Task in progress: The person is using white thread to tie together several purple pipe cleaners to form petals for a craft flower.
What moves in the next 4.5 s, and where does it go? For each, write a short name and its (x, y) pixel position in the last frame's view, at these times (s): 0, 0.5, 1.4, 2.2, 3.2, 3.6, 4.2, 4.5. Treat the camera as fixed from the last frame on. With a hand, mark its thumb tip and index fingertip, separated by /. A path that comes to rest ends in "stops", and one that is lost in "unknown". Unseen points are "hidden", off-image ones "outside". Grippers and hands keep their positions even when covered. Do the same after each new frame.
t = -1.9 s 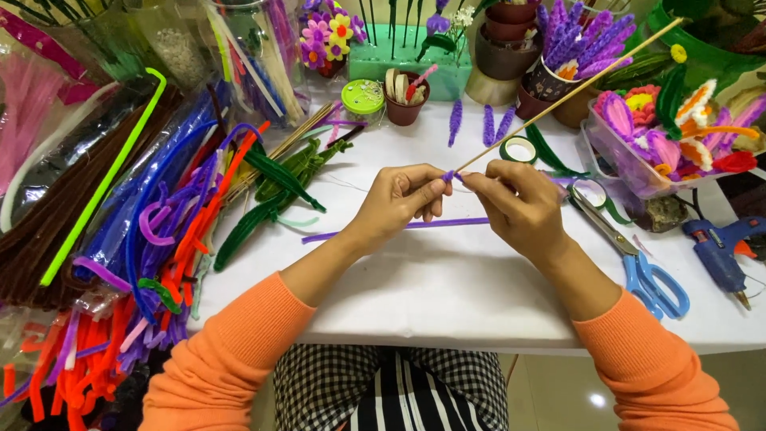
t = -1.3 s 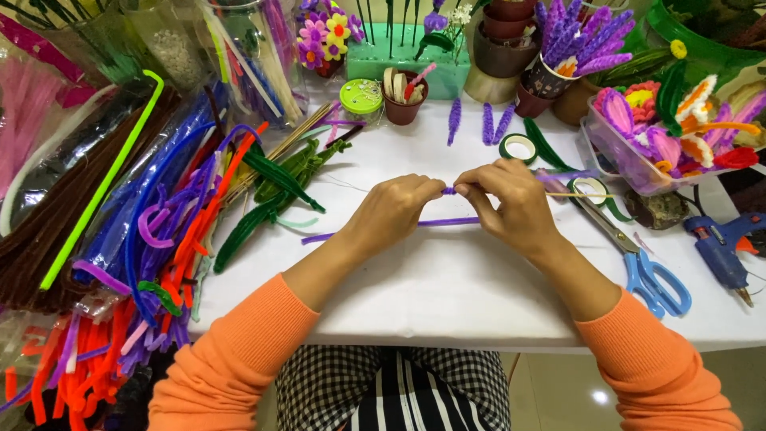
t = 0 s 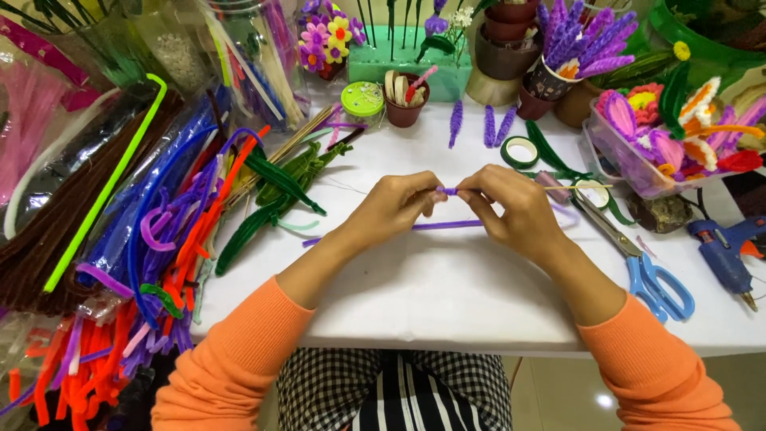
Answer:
wooden skewer: (553, 188) (541, 181) (557, 191) (549, 106) (545, 173) (557, 195) stops
purple pipe cleaner: (449, 192) (444, 198) (451, 190) (447, 164) (451, 188) (455, 191) (448, 194) (457, 205)
left hand: (439, 191)/(443, 198) (443, 205)/(444, 216) (434, 198)/(446, 196) (439, 173)/(446, 188) (437, 191)/(443, 194) (443, 189)/(442, 200) (438, 192)/(435, 202) (440, 195)/(439, 200)
right hand: (461, 190)/(456, 188) (459, 192)/(454, 198) (458, 188)/(459, 185) (493, 166)/(493, 143) (461, 185)/(465, 188) (463, 185)/(461, 187) (460, 190)/(461, 194) (460, 200)/(458, 209)

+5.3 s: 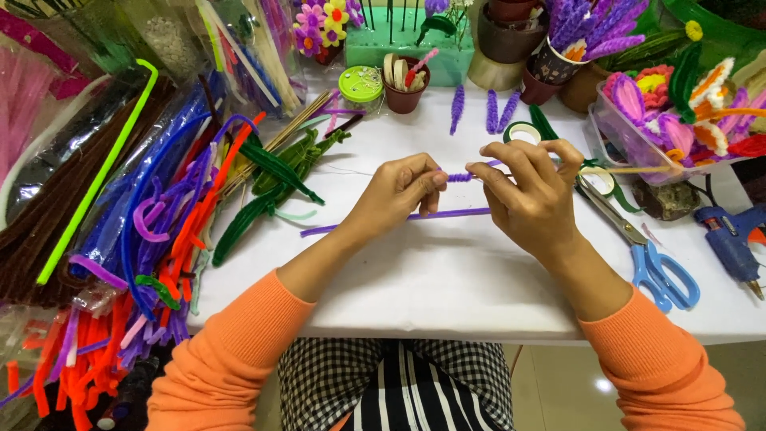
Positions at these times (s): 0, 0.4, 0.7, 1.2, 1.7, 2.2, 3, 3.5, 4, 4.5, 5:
wooden skewer: (574, 171) (547, 93) (578, 120) (570, 120) (560, 150) (547, 178) (559, 177) (579, 157) (533, 96) (547, 103) (533, 134)
purple pipe cleaner: (460, 177) (450, 154) (464, 172) (457, 164) (459, 171) (452, 184) (460, 185) (460, 178) (449, 157) (461, 180) (453, 173)
left hand: (444, 173)/(443, 190) (439, 162)/(442, 177) (448, 173)/(455, 193) (444, 168)/(450, 182) (444, 178)/(444, 185) (438, 190)/(439, 192) (447, 191)/(453, 193) (452, 180)/(457, 189) (437, 165)/(447, 173) (458, 192)/(470, 196) (443, 183)/(447, 185)
right hand: (487, 163)/(472, 167) (524, 154)/(516, 152) (473, 170)/(488, 117) (470, 169)/(471, 166) (476, 166)/(475, 172) (463, 178)/(463, 181) (459, 177)/(464, 171) (484, 180)/(468, 175) (507, 152)/(500, 141) (468, 172)/(459, 165) (469, 171)/(468, 179)

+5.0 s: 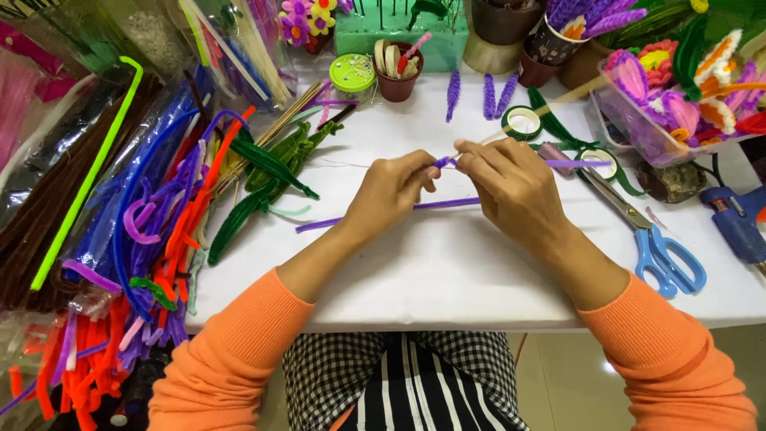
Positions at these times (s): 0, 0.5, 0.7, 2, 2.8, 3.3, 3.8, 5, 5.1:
wooden skewer: (527, 117) (557, 185) (555, 178) (555, 160) (544, 158) (537, 157) (550, 161) (560, 192) (497, 183)
purple pipe cleaner: (445, 162) (445, 174) (439, 173) (441, 177) (445, 180) (437, 174) (446, 174) stops
left hand: (436, 172)/(441, 174) (432, 174)/(438, 173) (429, 158)/(435, 168) (433, 160)/(433, 209) (432, 176)/(435, 177) (423, 146)/(425, 195) (434, 180)/(429, 196) (426, 182)/(442, 174) (425, 181)/(444, 170)
right hand: (462, 159)/(460, 168) (457, 170)/(450, 171) (459, 169)/(450, 172) (462, 171)/(454, 174) (454, 179)/(450, 185) (455, 170)/(452, 170) (458, 169)/(457, 173) (458, 177)/(453, 183) (454, 176)/(454, 174)

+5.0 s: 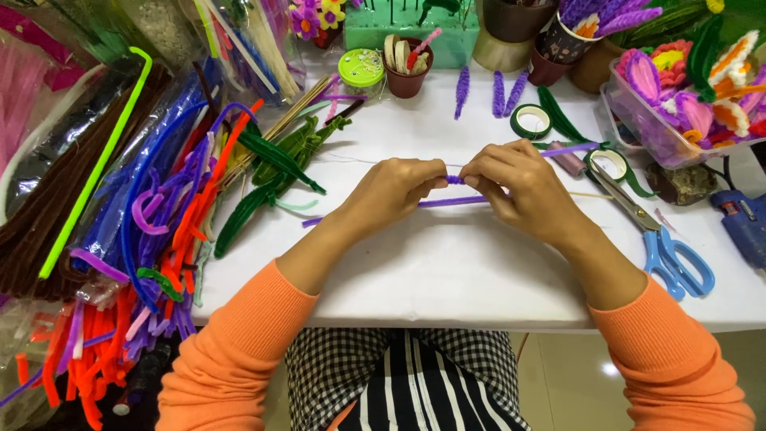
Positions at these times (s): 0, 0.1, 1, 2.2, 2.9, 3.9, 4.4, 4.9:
wooden skewer: (572, 194) (508, 183) (533, 71) (534, 121) (561, 164) (514, 176) (575, 180) (573, 170)
purple pipe cleaner: (455, 180) (455, 176) (446, 133) (452, 152) (460, 168) (458, 167) stops
left hand: (436, 181)/(452, 173) (435, 179)/(454, 169) (433, 141)/(440, 158) (440, 159)/(442, 174) (446, 169)/(443, 177) (440, 166)/(436, 174) (435, 142)/(438, 185) (441, 171)/(438, 193)
right hand: (468, 176)/(463, 182) (465, 175)/(465, 173) (491, 145)/(489, 134) (474, 156)/(473, 161) (474, 160)/(471, 167) (470, 169)/(464, 171) (473, 169)/(468, 167) (476, 168)/(472, 171)

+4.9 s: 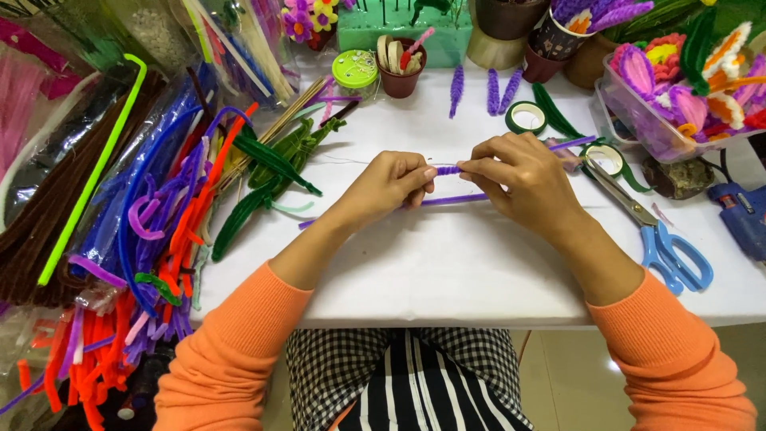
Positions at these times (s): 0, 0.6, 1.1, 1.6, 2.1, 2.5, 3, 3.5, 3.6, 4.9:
wooden skewer: (565, 166) (564, 172) (564, 177) (571, 183) (534, 80) (560, 89) (567, 90) (533, 118) (559, 143) hidden
purple pipe cleaner: (448, 170) (456, 182) (448, 178) (457, 183) (445, 145) (457, 164) (459, 160) (447, 156) (451, 166) (439, 168)
left hand: (434, 170)/(431, 192) (440, 176)/(438, 182) (430, 181)/(433, 183) (439, 186)/(454, 181) (433, 155)/(443, 170) (445, 171)/(450, 191) (445, 167)/(452, 185) (431, 162)/(432, 173) (431, 172)/(433, 176) (423, 160)/(428, 178)
right hand: (469, 166)/(465, 169) (470, 189)/(469, 191) (461, 176)/(461, 179) (466, 179)/(467, 187) (486, 149)/(500, 153) (465, 164)/(474, 114) (463, 158)/(461, 148) (467, 154)/(470, 160) (469, 155)/(472, 160) (462, 168)/(459, 174)

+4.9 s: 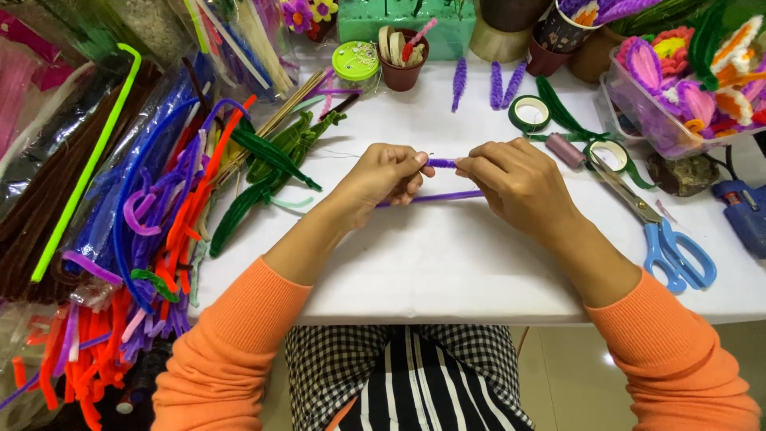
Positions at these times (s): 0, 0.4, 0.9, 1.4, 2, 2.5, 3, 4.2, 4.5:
wooden skewer: hidden hidden hidden (591, 160) hidden hidden hidden (535, 95) (549, 78)
purple pipe cleaner: (442, 163) (451, 161) (456, 163) (451, 158) (456, 177) (456, 174) (456, 180) (447, 149) (455, 151)
left hand: (426, 154)/(431, 174) (435, 153)/(437, 168) (441, 154)/(442, 170) (431, 137)/(437, 177) (439, 171)/(432, 181) (436, 169)/(431, 172) (437, 178)/(437, 180) (435, 155)/(440, 176) (444, 157)/(446, 182)
right hand: (465, 163)/(462, 169) (467, 166)/(459, 172) (471, 168)/(469, 179) (476, 153)/(472, 159) (468, 176)/(471, 186) (470, 180)/(469, 192) (471, 181)/(471, 198) (508, 136)/(517, 117) (485, 146)/(482, 105)

